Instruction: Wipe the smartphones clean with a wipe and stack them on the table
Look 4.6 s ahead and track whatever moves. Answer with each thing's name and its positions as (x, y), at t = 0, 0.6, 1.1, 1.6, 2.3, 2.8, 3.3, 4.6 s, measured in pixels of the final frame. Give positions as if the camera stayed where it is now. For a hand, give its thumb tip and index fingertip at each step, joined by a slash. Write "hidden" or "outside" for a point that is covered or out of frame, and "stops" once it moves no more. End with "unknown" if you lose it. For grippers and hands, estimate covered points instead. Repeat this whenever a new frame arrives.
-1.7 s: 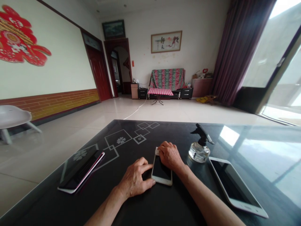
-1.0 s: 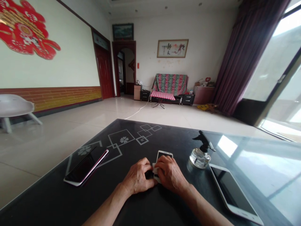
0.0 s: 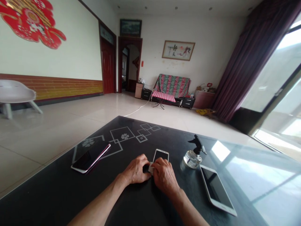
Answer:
white wipe: (151, 168) (155, 158) (158, 153) (160, 171) (162, 158) (162, 152) (162, 165) (162, 153)
right hand: (155, 168)/(152, 169) (159, 158)/(155, 158) (162, 153)/(159, 153) (165, 172)/(158, 172) (166, 158)/(161, 158) (166, 151)/(162, 152) (166, 166)/(161, 166) (166, 152)/(162, 153)

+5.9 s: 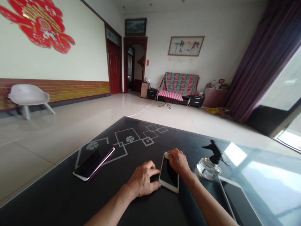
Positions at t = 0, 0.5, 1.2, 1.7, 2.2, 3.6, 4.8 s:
small white smartphone: (170, 172) (172, 185) (167, 177) (168, 182) (167, 179) (166, 177) (169, 177)
white wipe: (166, 155) (167, 163) (174, 164) (177, 171) (176, 169) (174, 170) (158, 168)
left hand: (161, 184)/(163, 174) (161, 204)/(162, 180) (152, 178)/(161, 171) (156, 203)/(162, 170) (154, 196)/(155, 167) (156, 190)/(155, 167) (152, 186)/(155, 165)
right hand: (171, 153)/(167, 154) (173, 163)/(168, 163) (179, 164)/(174, 167) (182, 171)/(177, 170) (181, 169)/(177, 170) (178, 169)/(174, 169) (162, 168)/(157, 168)

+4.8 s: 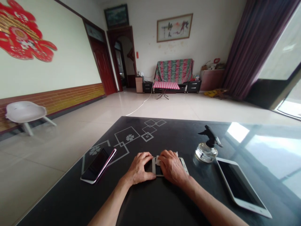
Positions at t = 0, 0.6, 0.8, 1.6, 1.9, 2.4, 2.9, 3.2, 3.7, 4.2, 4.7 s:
white wipe: (158, 161) (156, 161) (162, 159) (155, 160) (154, 161) (155, 161) (154, 164) (154, 171) (155, 162) (155, 177) (155, 170)
left hand: (154, 178)/(155, 158) (154, 178)/(155, 158) (155, 179)/(155, 159) (156, 179)/(154, 160) (157, 179)/(155, 159) (157, 178)/(154, 160) (154, 180)/(154, 161) (149, 176)/(155, 161) (144, 165)/(154, 159) stops
right hand: (162, 161)/(158, 161) (160, 160)/(157, 163) (165, 157)/(163, 161) (159, 159)/(154, 159) (159, 160)/(152, 161) (159, 160)/(154, 160) (159, 163)/(152, 163) (159, 170)/(153, 173) (158, 161)/(152, 160) (159, 173)/(154, 177) (160, 168)/(153, 171)

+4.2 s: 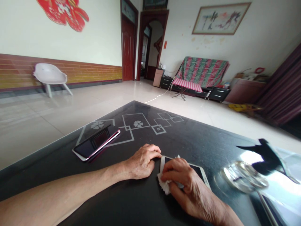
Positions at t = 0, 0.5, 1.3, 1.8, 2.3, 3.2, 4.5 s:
small white smartphone: (184, 173) (183, 173) (182, 174) (185, 177) (187, 178) (187, 182) (181, 185)
white wipe: (164, 183) (164, 174) (170, 164) (170, 163) (167, 175) (175, 178) (173, 157)
left hand: (151, 161)/(163, 159) (151, 162)/(164, 159) (167, 183)/(167, 156) (166, 185)/(170, 156) (159, 179)/(171, 158) (159, 181)/(170, 159) (161, 162)/(165, 158)
right hand: (170, 180)/(161, 182) (172, 174)/(162, 174) (175, 164)/(167, 162) (178, 164)/(170, 159) (172, 174)/(167, 178) (180, 173)/(172, 177) (180, 156)/(174, 155)

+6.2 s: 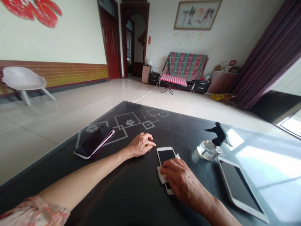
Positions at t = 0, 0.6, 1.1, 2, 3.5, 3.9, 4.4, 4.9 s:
small white smartphone: (169, 168) (169, 168) (170, 169) (167, 165) (160, 169) (162, 170) (157, 161) (158, 161)
white wipe: (162, 175) (171, 170) (174, 164) (163, 169) (187, 173) (186, 172) (179, 173) (177, 174)
left hand: (151, 146)/(156, 147) (152, 167)/(157, 162) (160, 175)/(167, 168) (155, 183)/(161, 165) (154, 184)/(168, 158) (165, 192)/(175, 167) (161, 180)/(169, 157) (162, 180)/(170, 158)
right hand: (168, 174)/(160, 175) (175, 170)/(169, 170) (180, 166)/(176, 168) (167, 171)/(160, 167) (193, 176)/(183, 169) (193, 176)/(185, 168) (185, 173)/(178, 167) (181, 174)/(176, 176)

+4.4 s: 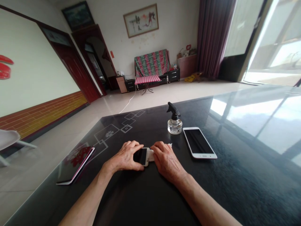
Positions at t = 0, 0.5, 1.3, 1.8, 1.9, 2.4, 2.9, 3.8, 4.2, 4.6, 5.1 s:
small white smartphone: (139, 156) (140, 155) (141, 149) (140, 148) (139, 147) (140, 148) (140, 148) (138, 147) (138, 148) (138, 147) (128, 143)
white wipe: (151, 155) (151, 157) (149, 148) (149, 147) (149, 148) (150, 148) (151, 152) (148, 154) (151, 146) (146, 143) (138, 134)
left hand: (142, 169)/(145, 147) (143, 168)/(146, 148) (145, 157)/(145, 142) (145, 157)/(146, 141) (144, 155)/(144, 141) (145, 155)/(145, 141) (145, 156)/(145, 141) (143, 154)/(144, 140) (144, 157)/(146, 141) (144, 156)/(147, 140) (135, 143)/(144, 136)
right hand: (155, 153)/(150, 151) (152, 156)/(151, 159) (153, 150)/(148, 149) (152, 149)/(148, 149) (151, 150)/(147, 151) (153, 150)/(149, 151) (151, 150)/(150, 152) (150, 149)/(148, 150) (156, 146)/(153, 145) (150, 147)/(146, 146) (142, 136)/(136, 135)

